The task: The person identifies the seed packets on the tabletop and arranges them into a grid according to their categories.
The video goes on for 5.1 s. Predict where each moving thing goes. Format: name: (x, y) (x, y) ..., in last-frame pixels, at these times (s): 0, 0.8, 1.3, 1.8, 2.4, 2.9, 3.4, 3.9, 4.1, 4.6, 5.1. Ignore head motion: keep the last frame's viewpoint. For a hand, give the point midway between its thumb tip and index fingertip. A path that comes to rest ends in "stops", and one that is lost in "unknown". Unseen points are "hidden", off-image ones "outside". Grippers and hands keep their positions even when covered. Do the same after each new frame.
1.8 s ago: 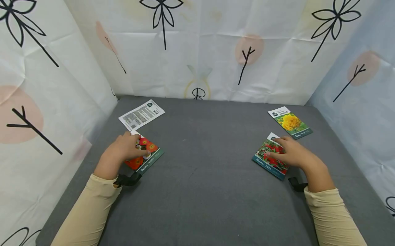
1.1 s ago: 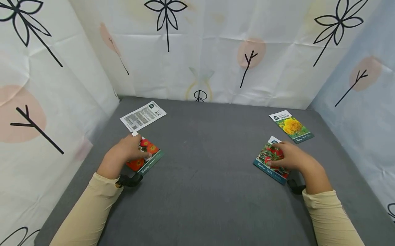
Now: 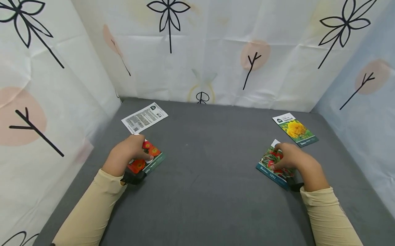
cherry tomato seed packet with teal band: (278, 163) (278, 162) (277, 162) (277, 162) (276, 162) (274, 161) (272, 160) (270, 160) stops
right hand: (273, 161) (273, 160) (271, 160) (272, 159) (270, 159) (268, 159) (266, 158) (264, 158) stops

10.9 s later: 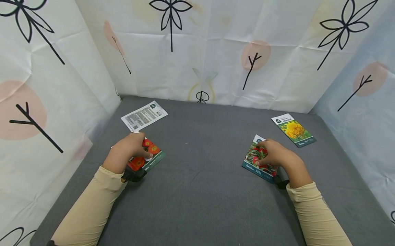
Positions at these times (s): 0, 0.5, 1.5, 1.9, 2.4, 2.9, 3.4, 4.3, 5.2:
cherry tomato seed packet with teal band: (262, 158) (262, 158) (261, 158) (259, 157) (258, 157) (255, 157) (252, 156) (249, 156) (246, 157)
right hand: (256, 155) (256, 156) (254, 156) (253, 156) (251, 155) (248, 155) (245, 155) (241, 155) (238, 155)

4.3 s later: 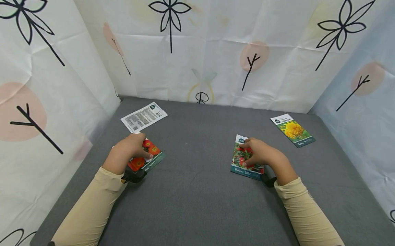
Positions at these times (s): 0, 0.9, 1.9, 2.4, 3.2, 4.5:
cherry tomato seed packet with teal band: (248, 156) (245, 157) (245, 156) (244, 156) (241, 156) (240, 156)

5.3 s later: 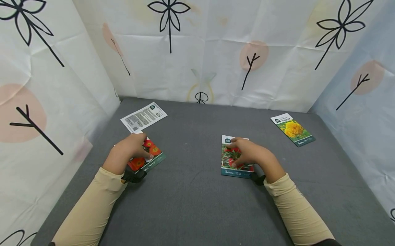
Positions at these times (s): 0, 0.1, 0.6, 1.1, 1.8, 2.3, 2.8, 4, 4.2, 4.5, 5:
cherry tomato seed packet with teal band: (237, 156) (236, 156) (234, 156) (233, 155) (232, 156) (230, 156) (228, 156) stops
right hand: (228, 156) (228, 156) (226, 156) (225, 156) (223, 156) (221, 156) (220, 156) stops

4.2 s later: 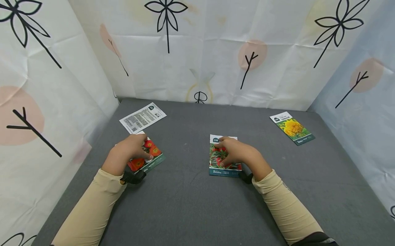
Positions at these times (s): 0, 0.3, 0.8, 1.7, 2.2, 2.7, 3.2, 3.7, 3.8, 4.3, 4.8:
red-orange flower seed packet with green band: (140, 152) (142, 152) (143, 152) (147, 151) (148, 151) (152, 151) (153, 151) (155, 151) (155, 151) (157, 152) (159, 152)
left hand: (148, 152) (149, 151) (151, 149) (153, 149) (156, 149) (159, 150) (161, 150) (162, 151) (163, 151) (165, 151) (166, 151)

